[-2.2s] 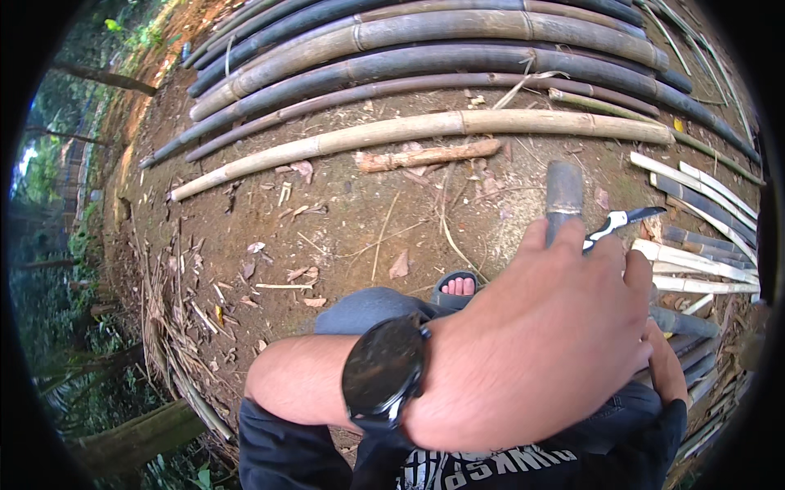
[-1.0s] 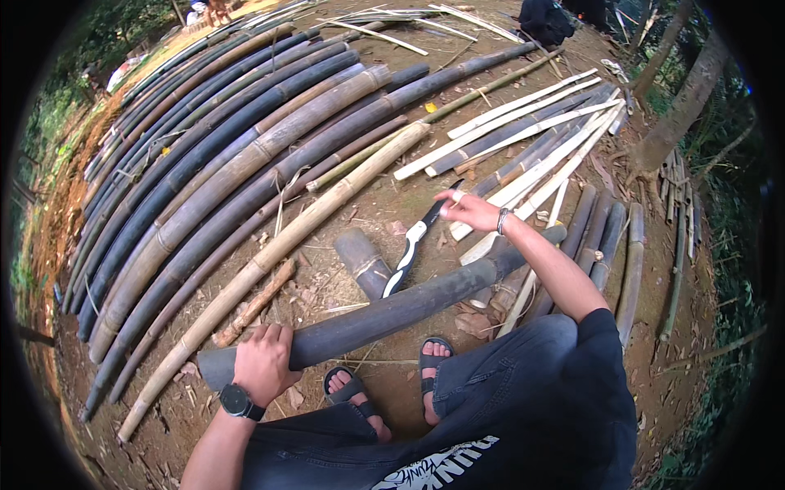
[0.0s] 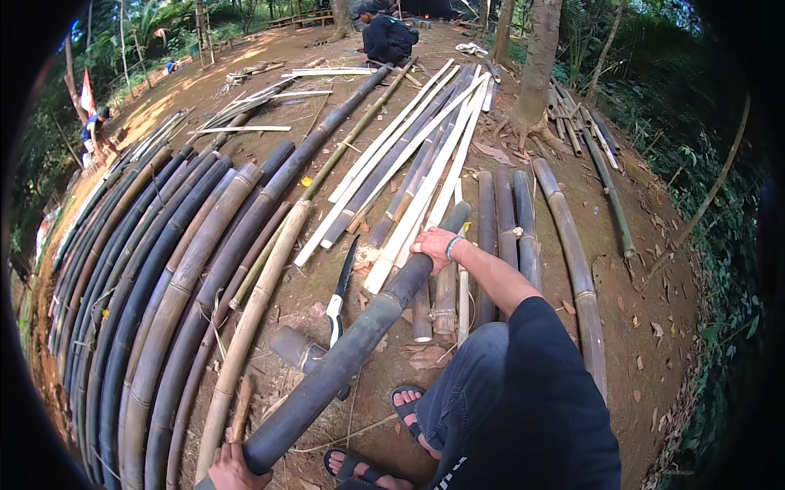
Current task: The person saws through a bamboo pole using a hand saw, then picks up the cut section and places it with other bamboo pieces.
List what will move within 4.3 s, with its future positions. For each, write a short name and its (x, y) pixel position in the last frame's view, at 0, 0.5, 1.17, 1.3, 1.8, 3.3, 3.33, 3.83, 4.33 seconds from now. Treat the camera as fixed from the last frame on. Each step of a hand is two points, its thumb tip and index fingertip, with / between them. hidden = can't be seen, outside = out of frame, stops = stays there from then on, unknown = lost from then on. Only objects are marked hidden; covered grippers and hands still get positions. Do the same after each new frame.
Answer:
thick dark grey bamboo pole: (351, 349) (282, 375) (307, 388) (308, 383) (297, 362) (292, 366) stops
left hand: (270, 473)/(242, 446) outside outside outside outside outside outside outside outside
right hand: (437, 271)/(416, 250) (330, 317)/(300, 298) (326, 334)/(297, 325) (331, 326)/(302, 316) (476, 251)/(476, 247) (463, 317)/(477, 311) (463, 316)/(477, 311) (457, 310)/(466, 311) (464, 308)/(472, 309)

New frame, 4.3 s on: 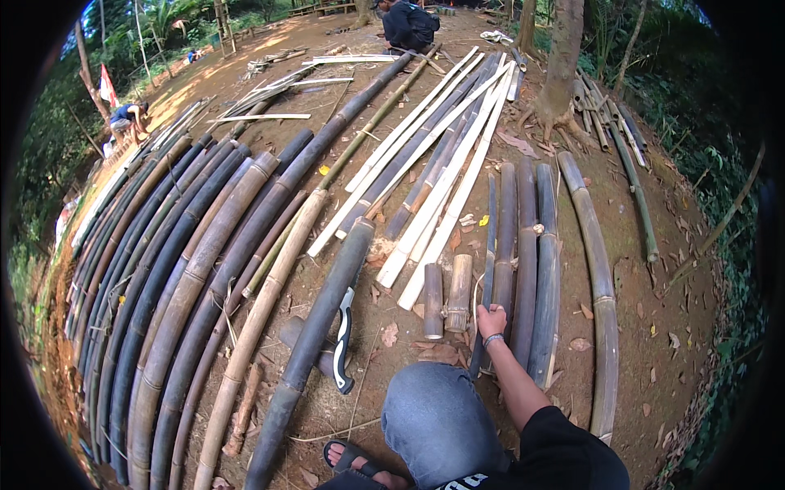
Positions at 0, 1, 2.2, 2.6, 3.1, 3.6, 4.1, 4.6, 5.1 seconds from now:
thin split bamboo slat, dark outside and pale inside: (488, 272) (478, 265) (285, 450) (265, 426) (271, 428) (286, 412) (287, 405) stops
left hand: outside/(230, 484) outside outside outside outside outside outside stops
right hand: (480, 307)/(489, 308) (470, 310)/(481, 306) (381, 345)/(352, 348) (326, 328)/(294, 333) (305, 349)/(278, 354) (319, 317)/(303, 304) (349, 282)/(350, 274) (342, 292)/(340, 280) (338, 298)/(335, 279)

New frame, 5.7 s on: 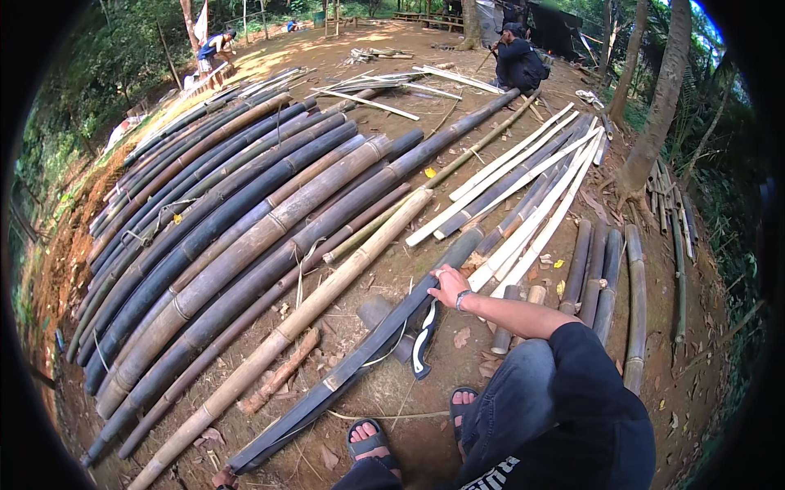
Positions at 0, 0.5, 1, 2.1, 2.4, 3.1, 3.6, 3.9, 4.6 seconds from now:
left hand: (223, 465)/(225, 467) outside (224, 480)/(222, 478) (224, 470)/(224, 472) (224, 469)/(225, 472) (226, 469)/(225, 473) (229, 465)/(228, 469) stops

